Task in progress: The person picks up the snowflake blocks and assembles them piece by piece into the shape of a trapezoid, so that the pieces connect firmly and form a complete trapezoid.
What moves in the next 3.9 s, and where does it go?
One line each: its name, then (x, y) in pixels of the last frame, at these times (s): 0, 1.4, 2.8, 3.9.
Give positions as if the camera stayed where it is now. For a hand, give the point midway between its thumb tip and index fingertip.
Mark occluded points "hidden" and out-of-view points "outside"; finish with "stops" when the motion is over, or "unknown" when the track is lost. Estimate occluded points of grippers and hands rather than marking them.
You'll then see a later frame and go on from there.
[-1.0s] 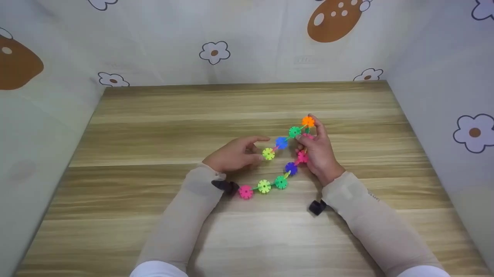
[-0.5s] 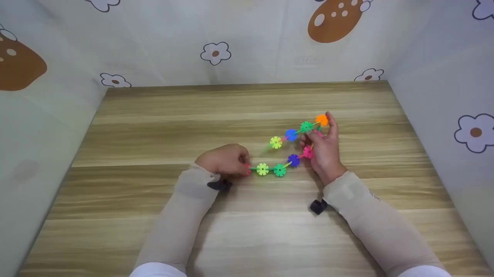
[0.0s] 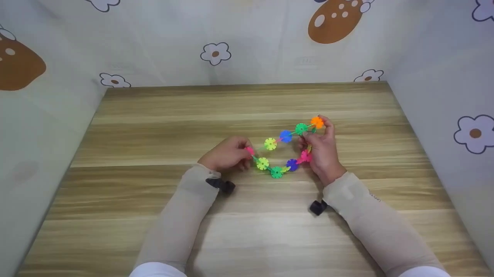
left hand: (249, 158) (248, 138) (253, 137) (255, 137)
right hand: (309, 127) (305, 131) (298, 132) (297, 133)

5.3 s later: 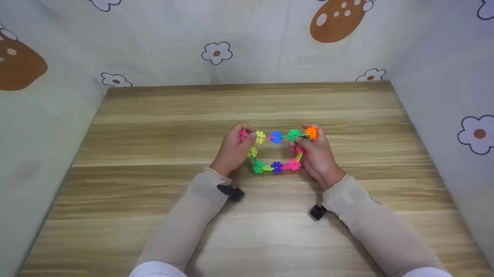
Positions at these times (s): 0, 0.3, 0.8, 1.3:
multicolored snowflake block assembly: (276, 149) (279, 150) (267, 141) (270, 149)
left hand: (253, 136) (253, 144) (247, 154) (261, 162)

